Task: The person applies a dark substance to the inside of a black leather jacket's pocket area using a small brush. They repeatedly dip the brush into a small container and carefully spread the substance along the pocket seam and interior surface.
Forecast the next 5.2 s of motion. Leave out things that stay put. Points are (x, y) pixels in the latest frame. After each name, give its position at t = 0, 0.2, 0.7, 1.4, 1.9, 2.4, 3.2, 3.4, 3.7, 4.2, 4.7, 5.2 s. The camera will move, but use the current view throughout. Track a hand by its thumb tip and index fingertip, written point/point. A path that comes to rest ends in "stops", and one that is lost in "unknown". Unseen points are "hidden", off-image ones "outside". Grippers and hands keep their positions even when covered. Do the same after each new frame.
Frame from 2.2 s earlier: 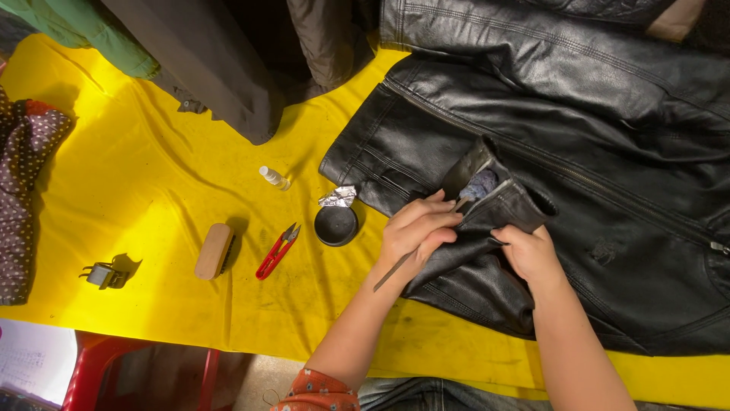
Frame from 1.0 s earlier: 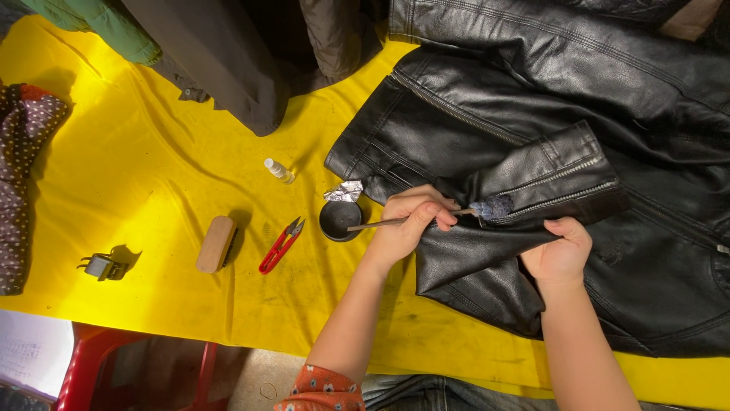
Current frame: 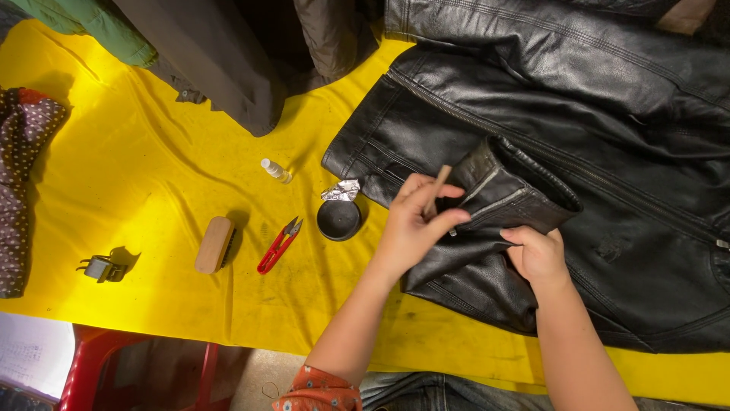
wooden-handled dauber brush: (431, 200) (433, 203) (428, 204) (433, 203) (432, 207) (433, 210) (433, 215) (431, 216) (422, 210) (424, 210) (401, 190) (299, 249)
black leather jacket: (538, 188) (537, 192) (535, 188) (530, 192) (526, 196) (523, 195) (519, 196) (518, 197) (519, 195) (519, 194) (521, 190) (523, 188)
left hand: (466, 218)/(457, 188) (463, 210)/(456, 203) (462, 207)/(450, 189) (464, 205)/(447, 202) (463, 207)/(444, 195) (465, 216)/(454, 214) (464, 213)/(449, 219) (463, 218)/(449, 225) (456, 206)/(445, 214) (456, 206)/(446, 208) (422, 187)/(419, 164) (297, 234)/(314, 242)
right hand: (504, 238)/(509, 195) (502, 241)/(507, 198) (500, 239)/(516, 185) (489, 214)/(599, 169) (487, 227)/(546, 163) (506, 212)/(552, 165) (468, 225)/(480, 236) (459, 230)/(479, 238) (461, 228)/(478, 234) (469, 226)/(485, 231) (518, 209)/(521, 180) (515, 212)/(517, 179)

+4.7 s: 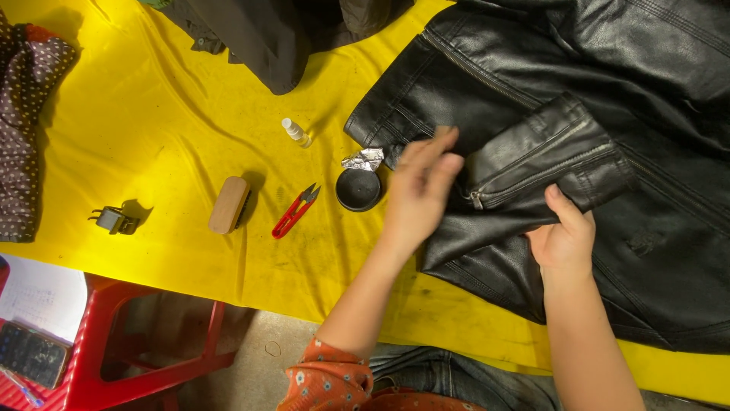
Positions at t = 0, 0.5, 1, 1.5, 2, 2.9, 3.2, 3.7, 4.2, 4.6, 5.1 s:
wooden-handled dauber brush: (431, 160) (317, 215) (523, 201) (476, 179) (445, 180) (453, 180) (448, 183) (466, 192) (480, 204) (488, 208) (474, 208)
black leather jacket: (557, 171) (557, 169) (577, 168) (567, 172) (565, 171) (568, 175) (569, 171) stops
left hand: (456, 159)/(454, 133) (317, 199)/(332, 210) (525, 217)/(537, 209) (462, 179)/(488, 188) (415, 154)/(447, 185) (412, 158)/(442, 185) (431, 162)/(447, 191) (453, 170)/(471, 201) (494, 195)/(492, 222) (508, 214)/(502, 218) (485, 201)/(488, 217)
right hand: (551, 191)/(558, 160) (546, 194)/(552, 159) (530, 208)/(544, 166) (519, 216)/(535, 172) (555, 195)/(558, 162) (547, 196)/(548, 162) (565, 187)/(550, 156) (573, 176)/(561, 150) (550, 179)/(570, 159) (564, 170)/(584, 164) (551, 170)/(581, 165)

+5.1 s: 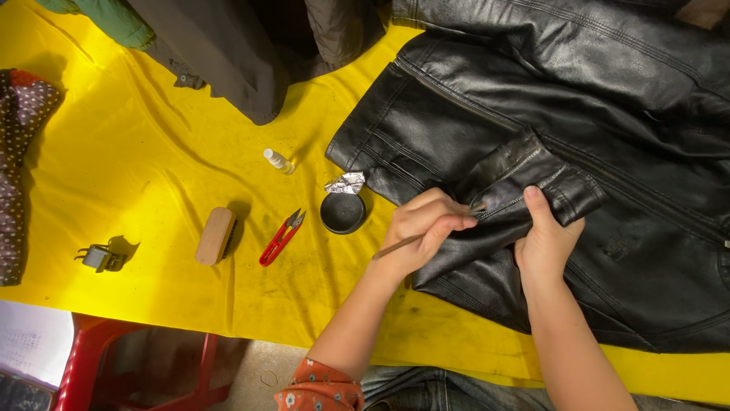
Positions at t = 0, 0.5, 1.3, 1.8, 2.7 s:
left hand: (458, 218)/(465, 232) (465, 226)/(465, 237) (468, 224)/(462, 233) (466, 237)/(466, 241) (463, 206)/(464, 233)
right hand: (523, 182)/(551, 176) (521, 187)/(541, 179) (518, 187)/(539, 178) (512, 191)/(534, 179) (520, 189)/(545, 180)

